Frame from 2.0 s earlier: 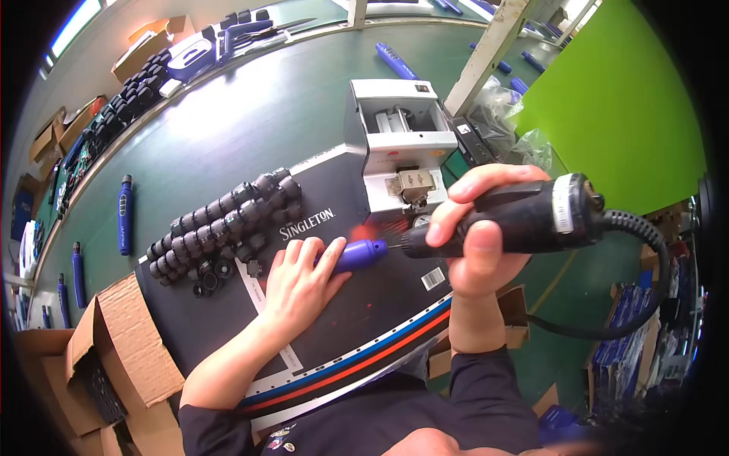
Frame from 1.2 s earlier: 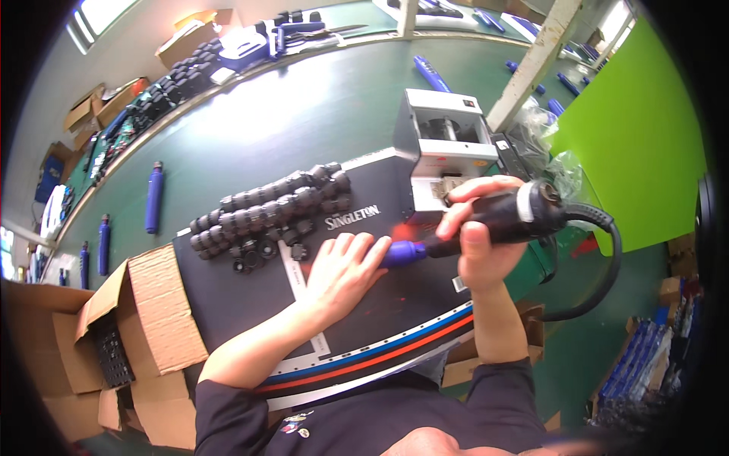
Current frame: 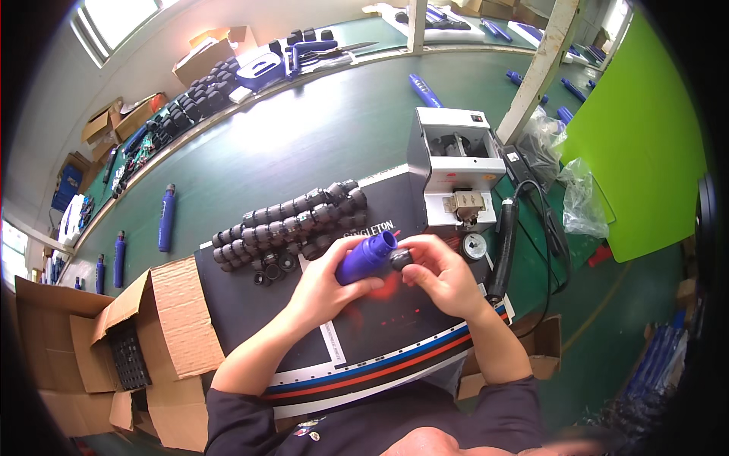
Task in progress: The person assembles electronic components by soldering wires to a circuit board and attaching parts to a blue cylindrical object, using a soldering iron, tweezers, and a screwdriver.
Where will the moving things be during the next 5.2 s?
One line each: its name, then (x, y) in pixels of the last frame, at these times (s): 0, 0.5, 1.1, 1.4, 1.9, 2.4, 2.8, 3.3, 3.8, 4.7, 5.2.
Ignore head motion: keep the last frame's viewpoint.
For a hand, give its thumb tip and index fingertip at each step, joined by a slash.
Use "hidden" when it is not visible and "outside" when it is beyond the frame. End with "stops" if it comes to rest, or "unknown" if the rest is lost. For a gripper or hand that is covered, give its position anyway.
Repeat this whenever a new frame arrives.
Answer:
black corded electric screwdriver: (503, 249) (503, 249) (503, 249) (503, 249) (510, 240) (506, 244) (588, 252) (551, 185) (548, 174) (504, 228) (533, 232)
blue cylindrical handle: (362, 260) (346, 265) (336, 279) (334, 281) (189, 192) (195, 208) stops
blue cylindrical handle: (425, 92) (425, 92) (425, 92) (425, 92) (425, 92) (425, 92) (399, 66) (402, 273) (394, 280) (391, 277) (379, 287)
black plastic end cap: (400, 259) (408, 256) (398, 272) (396, 275) (201, 157) (196, 175) stops
left hand: (379, 284)/(367, 243) (362, 283)/(359, 234) (351, 286)/(361, 257) (353, 294)/(361, 259) (210, 186)/(193, 183) (371, 108)/(338, 95) (376, 98)/(366, 107) (382, 303)/(375, 269) (384, 296)/(387, 265) (386, 298)/(396, 271) (384, 303)/(388, 269)
right hand: (404, 271)/(400, 246) (409, 273)/(409, 242) (400, 288)/(399, 260) (397, 290)/(394, 260) (503, 229)/(523, 198) (503, 238)/(525, 216) (622, 249)/(596, 217) (508, 178)/(556, 139) (511, 161)/(555, 127) (459, 233)/(500, 180) (563, 207)/(558, 173)

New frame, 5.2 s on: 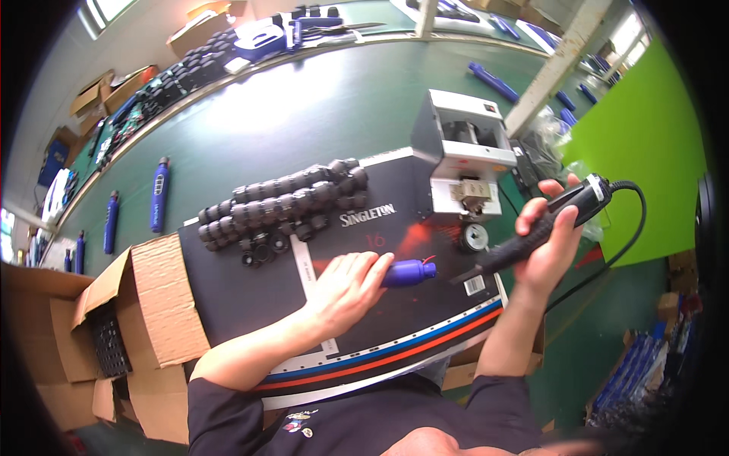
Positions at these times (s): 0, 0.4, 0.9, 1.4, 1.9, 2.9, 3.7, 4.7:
black corded electric screwdriver: (541, 230) (500, 240) stops
blue cylindrical handle: (385, 275) (309, 221) (354, 278) (340, 253) (335, 259) (183, 165) (158, 206) (158, 206)
black plastic end cap: hidden hidden (374, 243) (409, 247) (403, 253) (187, 141) (163, 169) (163, 169)
left hand: (381, 291)/(388, 256) (310, 223)/(319, 198) (365, 262)/(358, 254) (348, 266)/(352, 227) (352, 277)/(355, 241) (192, 169)/(181, 172) (447, 417)/(447, 399) (400, 301)/(380, 297)
right hand: (576, 210)/(569, 175) (507, 212)/(527, 199) (400, 254)/(397, 232) (411, 265)/(410, 235) (402, 271)/(403, 241) (438, 273)/(441, 247) (410, 272)/(409, 265) (499, 112)/(499, 105)

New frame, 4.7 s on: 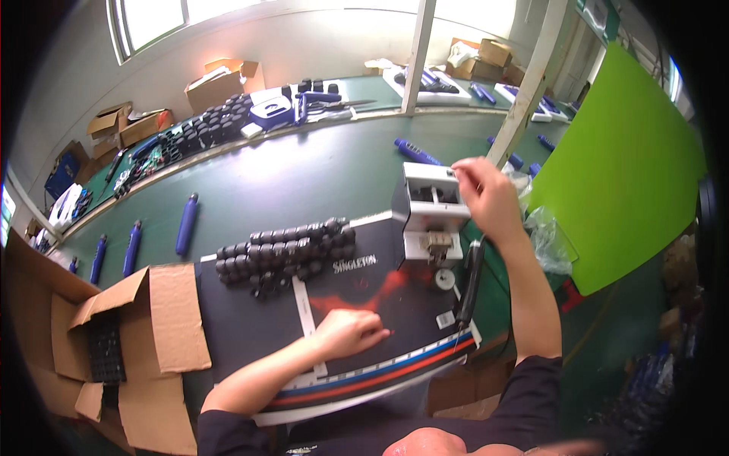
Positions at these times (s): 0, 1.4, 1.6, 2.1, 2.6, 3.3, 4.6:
black corded electric screwdriver: (470, 283) (475, 281) (522, 286) (513, 222) (510, 213) (495, 241) (493, 248)
blue cylindrical handle: (418, 153) (403, 306) (405, 304) (404, 292) (403, 289) (404, 288) hidden
left hand: (385, 335)/(368, 332) (397, 316)/(403, 289) (398, 315)/(403, 288) (395, 318)/(401, 289) stops
right hand: (459, 175)/(459, 169) (472, 257)/(493, 250) (546, 264)/(528, 246) (492, 213)/(527, 184) (491, 195)/(518, 175) (468, 232)/(489, 208) (471, 245)/(493, 209)

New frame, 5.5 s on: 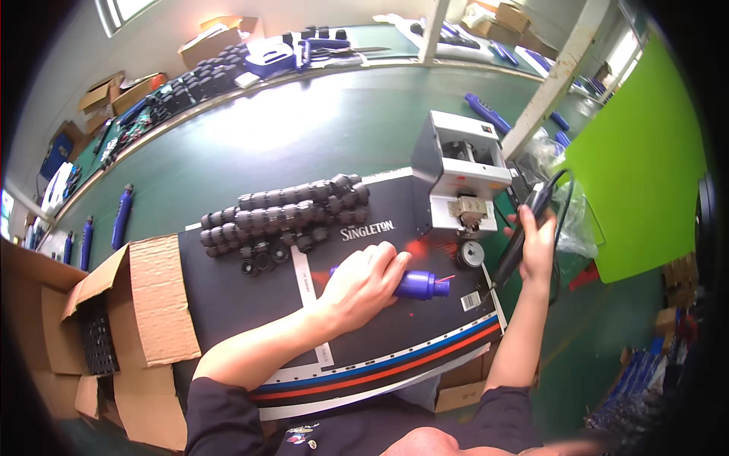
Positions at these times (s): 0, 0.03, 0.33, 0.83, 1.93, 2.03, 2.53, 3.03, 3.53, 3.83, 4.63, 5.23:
black corded electric screwdriver: (521, 236) (515, 233) (495, 244) (501, 246) (501, 246) (501, 246) (501, 246) (501, 246) (501, 246) (501, 246) (501, 246) (512, 241)
blue cylindrical handle: (393, 283) (388, 279) (325, 191) (339, 180) (340, 260) (335, 264) (337, 269) (169, 157) (165, 187) (142, 207) stops
blue cylindrical handle: (486, 114) (486, 114) (486, 114) (486, 114) (486, 114) (486, 114) (486, 114) (486, 114) (486, 114) (486, 114) (375, 256) (379, 268)
black plastic end cap: hidden hidden hidden hidden (403, 254) (403, 257) (402, 264) (167, 121) (165, 167) (145, 176) stops
left hand: (389, 294)/(402, 262) (385, 293)/(398, 260) (331, 203)/(330, 175) (334, 192)/(335, 167) (356, 275)/(358, 234) (352, 279)/(355, 240) (357, 287)/(359, 248) (180, 177)/(157, 155) (177, 193)/(154, 178) (282, 193)/(275, 155) (393, 301)/(395, 260) (380, 291)/(384, 252)
right hand: (531, 202)/(532, 200) (521, 209)/(524, 206) (499, 216)/(512, 204) (432, 238)/(432, 223) (406, 269)/(404, 239) (403, 273)/(401, 244) (401, 278)/(402, 248) (441, 257)/(432, 219) (442, 191)/(450, 174) (470, 101)/(480, 94) (421, 308)/(421, 276) (514, 231)/(517, 218)

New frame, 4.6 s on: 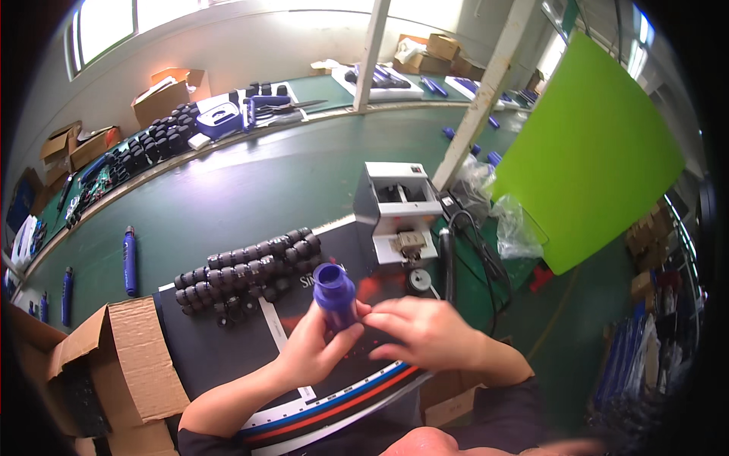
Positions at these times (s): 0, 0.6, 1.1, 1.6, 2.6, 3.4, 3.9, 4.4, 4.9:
black corded electric screwdriver: (448, 264) (457, 263) (511, 216) (473, 205) (478, 215) (478, 231) (443, 252) (469, 244) (451, 257)
blue cylindrical handle: (336, 299) (342, 310) (349, 310) (350, 310) (351, 310) (350, 310) (350, 310) (350, 311) (302, 281)
right hand: (383, 333)/(377, 307) (456, 254)/(458, 243) (502, 202)/(533, 172) (452, 195)/(476, 165) (458, 204)/(483, 180) (458, 221)/(481, 196) (403, 259)/(427, 223) (470, 229)/(473, 205) (452, 252)/(465, 233)

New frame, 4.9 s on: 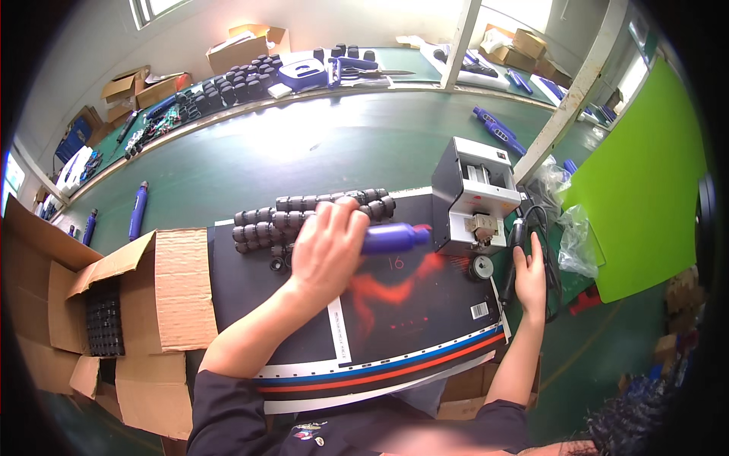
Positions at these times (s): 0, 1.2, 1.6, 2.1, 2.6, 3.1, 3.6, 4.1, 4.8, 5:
black corded electric screwdriver: (516, 253) (514, 259) (514, 259) (514, 259) (514, 259) (514, 259) (514, 259) (516, 257) (559, 215) (556, 201)
blue cylindrical handle: (370, 239) (377, 254) (376, 259) (375, 226) (204, 186) stops
blue cylindrical handle: (502, 133) (502, 133) (502, 133) (502, 133) (502, 133) (478, 138) (408, 255) (419, 282) stops
black plastic end cap: hidden (441, 257) (437, 266) (435, 212) (204, 162) stops
left hand: (359, 243)/(360, 225) (368, 253)/(387, 232) (370, 263)/(386, 238) (392, 251)/(377, 206) (210, 195)/(191, 181) (231, 144)/(213, 117) (414, 285)/(419, 244) (416, 284)/(422, 275) (404, 306)/(422, 276) (402, 306)/(420, 276)
right hand: (519, 247)/(535, 232) (443, 268)/(442, 242) (436, 276)/(438, 251) (459, 265)/(454, 234) (524, 176)/(523, 166) (487, 159)/(497, 150) (433, 309)/(434, 279) (517, 244)/(522, 238) (548, 203)/(577, 179) (542, 181)/(564, 162)

